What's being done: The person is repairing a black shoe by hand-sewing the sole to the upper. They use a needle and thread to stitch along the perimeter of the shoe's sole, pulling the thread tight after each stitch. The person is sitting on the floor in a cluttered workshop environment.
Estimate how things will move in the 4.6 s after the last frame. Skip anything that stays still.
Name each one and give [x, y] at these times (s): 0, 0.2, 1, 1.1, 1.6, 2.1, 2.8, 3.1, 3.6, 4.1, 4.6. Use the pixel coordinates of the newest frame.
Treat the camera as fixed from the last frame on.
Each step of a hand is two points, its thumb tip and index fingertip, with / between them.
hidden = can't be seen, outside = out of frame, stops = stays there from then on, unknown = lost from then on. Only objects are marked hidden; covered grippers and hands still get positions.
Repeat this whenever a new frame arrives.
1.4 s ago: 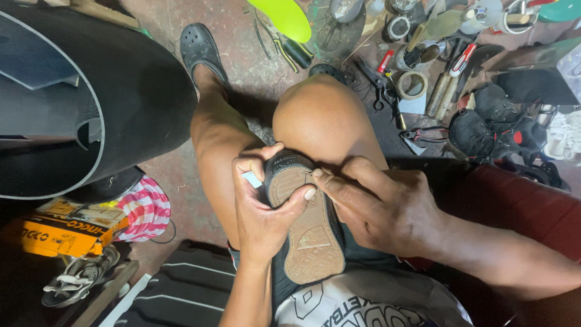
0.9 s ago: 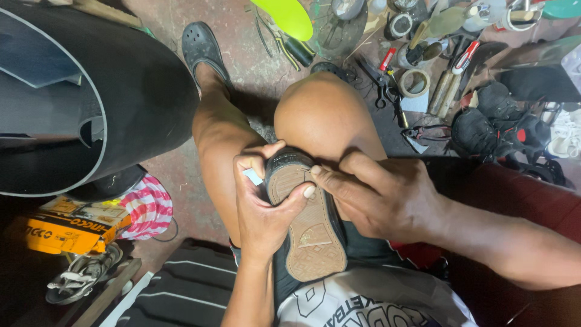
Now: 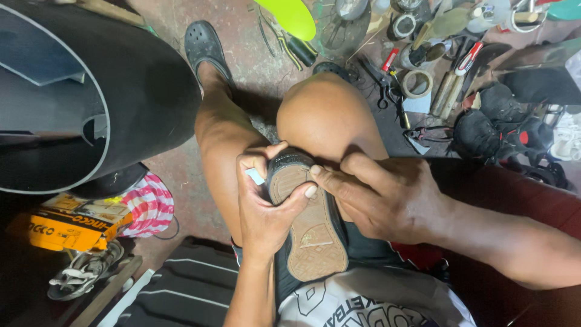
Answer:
black shoe with brown sole: [309, 216] [309, 217] [305, 217] [305, 219] [311, 232] [295, 237] stops
wooden-handled stitching awl: hidden hidden [363, 162] [366, 167] [339, 158] [336, 210] [335, 249] [340, 246] [337, 244] [297, 253] [308, 237]
left hand: [316, 187]/[270, 170] [315, 185]/[271, 170] [309, 189]/[269, 171] [309, 189]/[269, 171] [316, 189]/[273, 177] [296, 223]/[256, 229] [298, 245]/[256, 251] [248, 229]/[223, 248] [198, 228]/[227, 228] [219, 235]/[254, 229] [282, 218]/[275, 210]
right hand: [337, 195]/[317, 173] [338, 192]/[317, 172] [356, 170]/[341, 146] [350, 175]/[341, 148] [321, 159]/[315, 141] [341, 213]/[320, 194] [331, 252]/[311, 232] [335, 249]/[314, 232] [330, 252]/[319, 233] [298, 256]/[286, 239] [324, 236]/[289, 215]

